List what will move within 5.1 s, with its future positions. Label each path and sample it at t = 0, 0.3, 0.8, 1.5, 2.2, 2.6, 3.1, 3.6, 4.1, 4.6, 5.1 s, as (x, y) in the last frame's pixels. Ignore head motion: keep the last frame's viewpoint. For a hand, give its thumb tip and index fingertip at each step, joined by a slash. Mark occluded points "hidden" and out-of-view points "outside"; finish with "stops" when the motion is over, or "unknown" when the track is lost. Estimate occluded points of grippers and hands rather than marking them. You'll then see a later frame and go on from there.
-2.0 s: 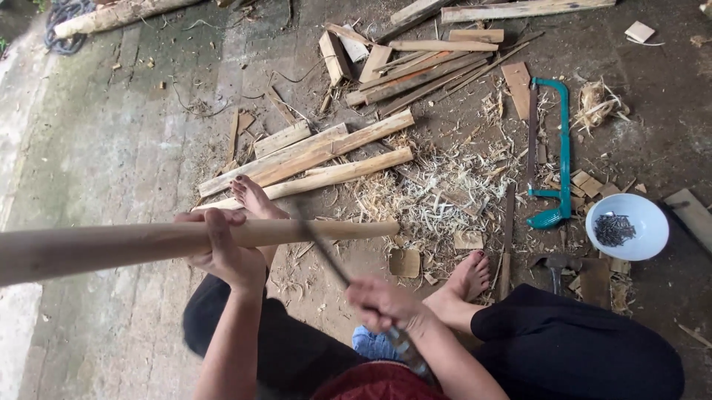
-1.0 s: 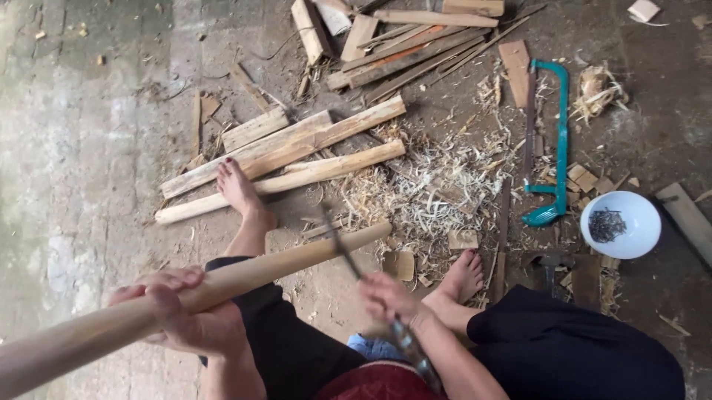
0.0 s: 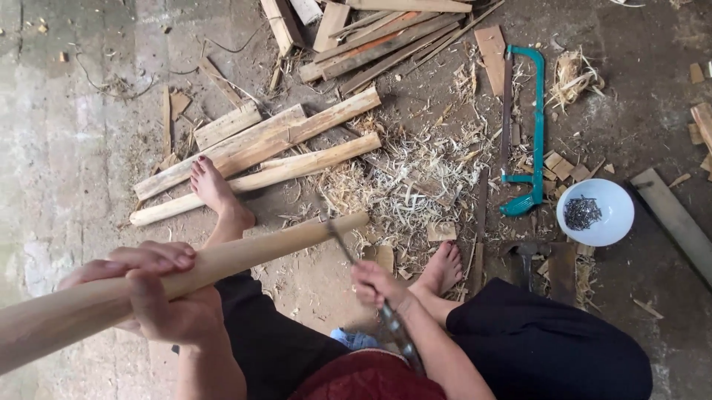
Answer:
long peeled wooden pole: (195, 272) (194, 268) (181, 262) (165, 274) (153, 270) (151, 273) (165, 275) (156, 264) (156, 289) (154, 286) (155, 278)
curved billhook knife: (365, 280) (339, 291) (343, 291) (329, 311) (371, 267) (361, 279) (366, 277) (381, 268) (332, 293) (318, 309) (360, 274)
left hand: (138, 262)/(105, 264) (120, 262)/(88, 268) (161, 260)/(140, 244) (121, 289)/(119, 267) (90, 267)/(97, 257) (105, 266)/(82, 247) (120, 259)/(87, 257) (73, 265)/(91, 251) (100, 298)/(109, 274) (93, 293)/(102, 275) (106, 282)/(116, 261)
right hand: (355, 270)/(362, 277) (343, 300)/(325, 294) (344, 313)/(333, 301) (336, 336)/(336, 320) (355, 269)/(352, 258) (346, 284)/(356, 275) (347, 284)/(354, 274) (362, 267)/(368, 264) (331, 326)/(337, 312) (315, 337)/(322, 326) (337, 280)/(338, 267)

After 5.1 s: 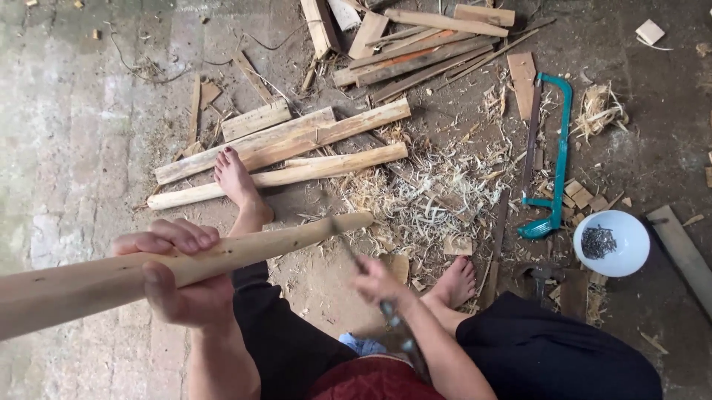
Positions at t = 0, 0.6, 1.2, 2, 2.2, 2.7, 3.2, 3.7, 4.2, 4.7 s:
long peeled wooden pole: (195, 264) (194, 274) (197, 275) (192, 260) (190, 261) (180, 257) (183, 270) (185, 277) (188, 272) (184, 282)
curved billhook knife: (370, 280) (372, 279) (345, 308) (362, 282) (364, 284) (371, 277) (340, 313) (350, 294) (359, 297) (364, 291)
left hand: (153, 263)/(160, 244) (142, 289)/(157, 251) (155, 299)/(177, 263) (111, 278)/(141, 247) (114, 273)/(143, 248) (67, 271)/(84, 251) (137, 304)/(135, 245) (157, 315)/(157, 254) (137, 305)/(131, 253) (147, 329)/(165, 261)
right hand: (348, 283)/(349, 271) (354, 287)/(351, 261) (350, 329)/(344, 319) (353, 289)/(346, 278) (351, 282)/(346, 273) (358, 265)/(346, 245) (344, 341)/(339, 330) (354, 314)/(354, 309) (351, 304)/(329, 267) (351, 295)/(335, 261)

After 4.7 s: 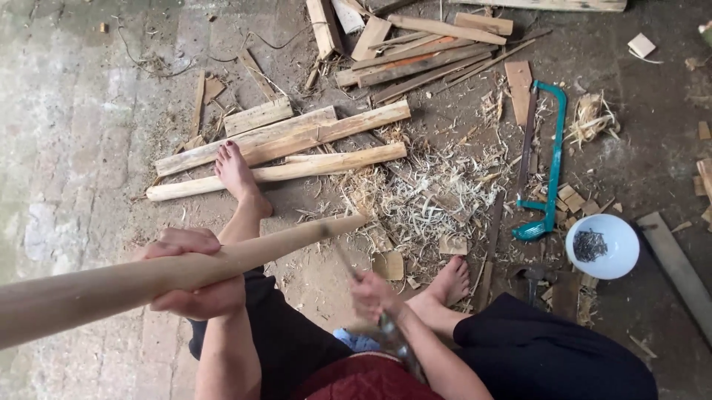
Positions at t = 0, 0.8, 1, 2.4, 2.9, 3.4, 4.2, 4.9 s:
long peeled wooden pole: (195, 271) (196, 263) (213, 233) (281, 182) (303, 221) (318, 205) (246, 235) (223, 249)
curved billhook knife: (365, 291) (352, 294) (389, 277) (387, 270) (408, 320) (408, 320) (382, 280) (416, 272)
left hand: (157, 315)/(177, 250) (175, 313)/(186, 238) (237, 258)/(240, 208) (280, 179)/(285, 175) (340, 222)/(355, 212) (395, 273)/(374, 267) (172, 253)/(212, 217) (142, 273)/(173, 238)
right hand: (352, 294)/(337, 261) (352, 311)/(358, 303) (372, 265)/(379, 266) (369, 267)/(373, 260) (383, 210)/(390, 191) (374, 221)/(384, 198) (378, 280)/(378, 270) (408, 276)/(410, 272)

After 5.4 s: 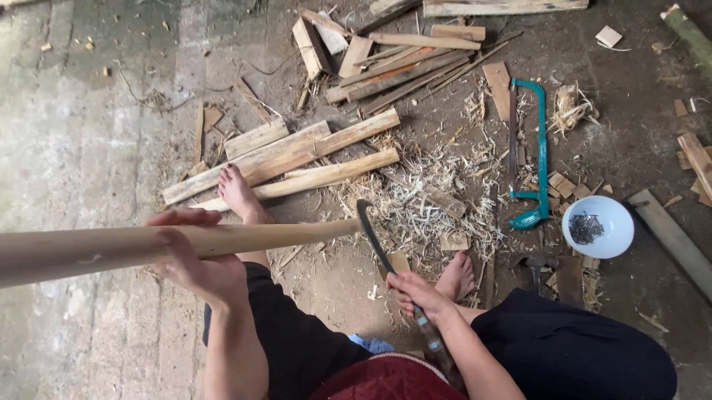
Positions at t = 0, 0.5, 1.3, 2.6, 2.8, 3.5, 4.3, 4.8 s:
long peeled wooden pole: (200, 241) (217, 229) (184, 214) (192, 215) (196, 212) (195, 232) (204, 276) (217, 283)
curved billhook knife: (400, 283) (364, 284) (377, 270) (351, 287) (342, 290) (370, 284) (368, 291) (348, 325)
left hand: (154, 235)/(172, 214) (206, 225)/(179, 207) (196, 228)/(192, 181) (146, 188)/(95, 182) (144, 191)/(97, 184) (145, 213)/(97, 198) (167, 280)/(101, 272) (156, 317)/(107, 293)
right hand: (390, 276)/(389, 286) (362, 291)/(359, 293) (372, 273)/(381, 282) (354, 297)/(356, 301) (352, 306)/(354, 308) (357, 290)/(356, 291) (352, 291)/(358, 302) (345, 339)/(354, 345)

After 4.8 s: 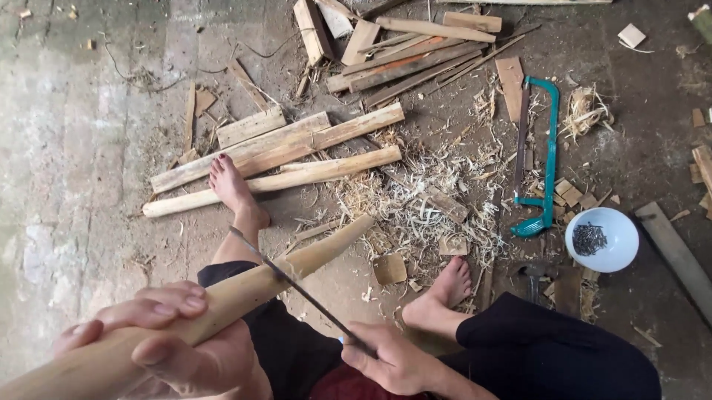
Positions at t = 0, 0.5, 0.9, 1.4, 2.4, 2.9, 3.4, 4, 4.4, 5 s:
long peeled wooden pole: (211, 309) (201, 298) (212, 272) (219, 257) (186, 240) (178, 226) (199, 251) (200, 248) (197, 245) (195, 254)
curved billhook knife: (347, 333) (362, 303) (357, 307) (357, 301) (385, 285) (388, 289) (376, 285) (370, 301) (380, 287) (369, 287)
left hand: (141, 357)/(86, 321) (133, 317)/(58, 314) (226, 281)/(189, 240) (153, 247)/(123, 234) (176, 195)/(80, 208) (189, 249)/(184, 191) (173, 254)/(167, 223) (161, 241)/(150, 224) (147, 235)/(148, 221) (172, 266)/(175, 228)
right hand: (344, 353)/(353, 358) (352, 312)/(351, 318) (367, 324)/(361, 334) (366, 316)/(353, 310) (367, 279)/(369, 274) (366, 275)/(373, 271) (355, 279)/(360, 277) (346, 295)/(352, 283) (358, 275)/(357, 266) (352, 297)/(356, 286)

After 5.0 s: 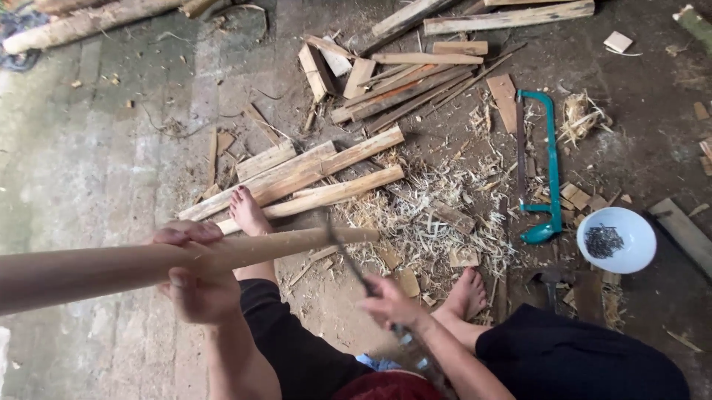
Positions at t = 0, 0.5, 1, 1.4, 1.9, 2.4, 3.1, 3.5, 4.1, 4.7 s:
long peeled wooden pole: (200, 259) (201, 270) (200, 263) (205, 265) (206, 261) (205, 262) (209, 261) (208, 257) (211, 250) (221, 238)
curved billhook knife: (375, 296) (387, 292) (394, 293) (394, 295) (392, 296) (392, 302) (376, 298) (399, 292) (395, 296) (354, 295)
left hand: (180, 270)/(183, 237) (160, 296)/(155, 254) (132, 305)/(139, 243) (171, 270)/(165, 248) (162, 273)/(174, 256) (145, 292)/(160, 246) (140, 296)/(159, 247) (133, 298)/(120, 243) (188, 241)/(204, 233) (182, 219)/(182, 217)
right hand: (359, 305)/(362, 295) (370, 294)/(372, 282) (374, 285)/(373, 278) (372, 282)/(373, 275) (372, 284)/(371, 277) (366, 285)/(363, 272) (361, 300)/(348, 273) (380, 282)/(384, 278) (371, 283)/(380, 285) (344, 309)/(349, 299)

